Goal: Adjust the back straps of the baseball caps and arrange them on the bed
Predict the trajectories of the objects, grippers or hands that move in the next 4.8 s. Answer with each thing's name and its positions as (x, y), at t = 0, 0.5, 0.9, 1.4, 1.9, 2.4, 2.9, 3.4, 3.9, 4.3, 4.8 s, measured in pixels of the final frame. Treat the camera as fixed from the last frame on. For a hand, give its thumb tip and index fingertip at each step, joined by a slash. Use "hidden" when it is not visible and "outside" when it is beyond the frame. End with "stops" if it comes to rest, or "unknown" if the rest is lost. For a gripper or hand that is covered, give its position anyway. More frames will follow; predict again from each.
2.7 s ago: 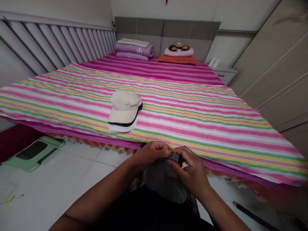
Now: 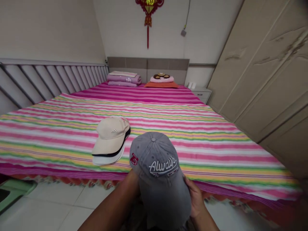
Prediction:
gray baseball cap: (160, 175) (206, 137) (210, 136) (211, 139) (208, 141) stops
beige baseball cap: (111, 135) (111, 135) (111, 135) (111, 135) (111, 135) (111, 135) (109, 132) (117, 122) (151, 158) (156, 174) (161, 186)
right hand: (182, 178)/(178, 174) (225, 138)/(222, 134) (225, 137)/(226, 137) (228, 149)/(231, 154) (186, 184)/(184, 178) (167, 183)/(164, 180) (164, 180)/(162, 178) (160, 169)/(156, 169) (168, 141)/(162, 139) (173, 157)/(165, 153) (185, 178)/(180, 173)

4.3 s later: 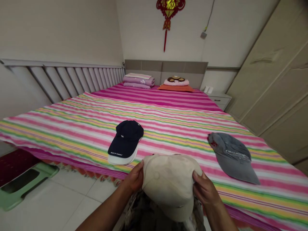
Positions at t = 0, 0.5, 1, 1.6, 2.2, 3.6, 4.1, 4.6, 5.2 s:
beige baseball cap: (171, 184) (178, 201) (170, 220) (172, 221) (171, 215) (173, 221) (173, 226) (172, 230) (171, 226)
left hand: (146, 162)/(153, 160) (154, 172)/(159, 170) (166, 184)/(168, 178) (174, 184)/(172, 178) (174, 182)/(175, 173) (180, 196)/(181, 183) (183, 201)/(183, 187) (183, 204)/(183, 190) (180, 203)/(180, 189)
right hand: (194, 171)/(183, 164) (208, 197)/(200, 190) (208, 200)/(202, 210) (181, 189)/(181, 187) (194, 175)/(191, 189) (185, 188)/(189, 201) (184, 195)/(189, 202) (185, 194)/(189, 200) (188, 190)/(184, 195)

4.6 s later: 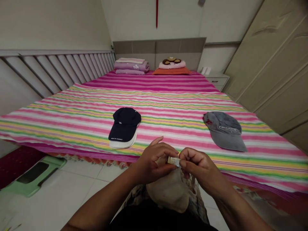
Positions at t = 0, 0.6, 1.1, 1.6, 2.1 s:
left hand: (177, 168)/(177, 158) (175, 167)/(175, 157) (174, 168)/(175, 160) (173, 168)/(174, 159) (168, 158)/(172, 156)

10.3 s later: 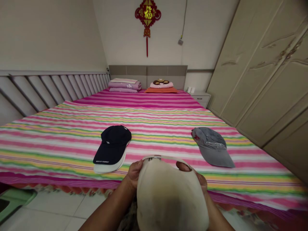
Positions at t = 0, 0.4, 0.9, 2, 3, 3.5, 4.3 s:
beige baseball cap: (171, 196) (168, 200) (160, 177) (165, 167) (183, 138) (183, 142) (179, 144)
left hand: (143, 162)/(153, 162) (141, 161)/(150, 161) (139, 144)/(146, 142) (146, 151)/(153, 149) (148, 178)/(156, 176) (148, 178)/(156, 178) (105, 171)/(107, 169)
right hand: (194, 174)/(184, 172) (191, 170)/(180, 168) (185, 182)/(173, 182) (188, 185)/(186, 180) (194, 148)/(192, 147) (194, 155)/(193, 153) (161, 192)/(164, 189)

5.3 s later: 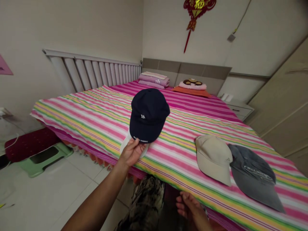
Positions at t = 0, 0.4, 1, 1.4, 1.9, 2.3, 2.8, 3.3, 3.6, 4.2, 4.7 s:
navy baseball cap: (148, 115) (177, 168) (188, 189) (184, 198) (178, 213) (176, 221) (170, 219) (170, 221) stops
left hand: (140, 139)/(139, 132) (159, 196)/(163, 185) (163, 176)/(170, 166) (158, 168)/(167, 162) (163, 182)/(170, 178) (168, 189)/(169, 184) (170, 182)/(168, 179) (171, 190)/(173, 184) (172, 186)/(172, 184) (179, 186)/(180, 180) (186, 200)/(185, 187)
right hand: (183, 193)/(181, 193) (199, 170)/(194, 154) (218, 210)/(206, 190) (221, 222)/(210, 210) (230, 220)/(213, 203) (252, 219)/(243, 229) (259, 222)/outside (250, 220)/(247, 230) (248, 219)/(243, 230) (232, 213)/(225, 213) (208, 194)/(202, 206)

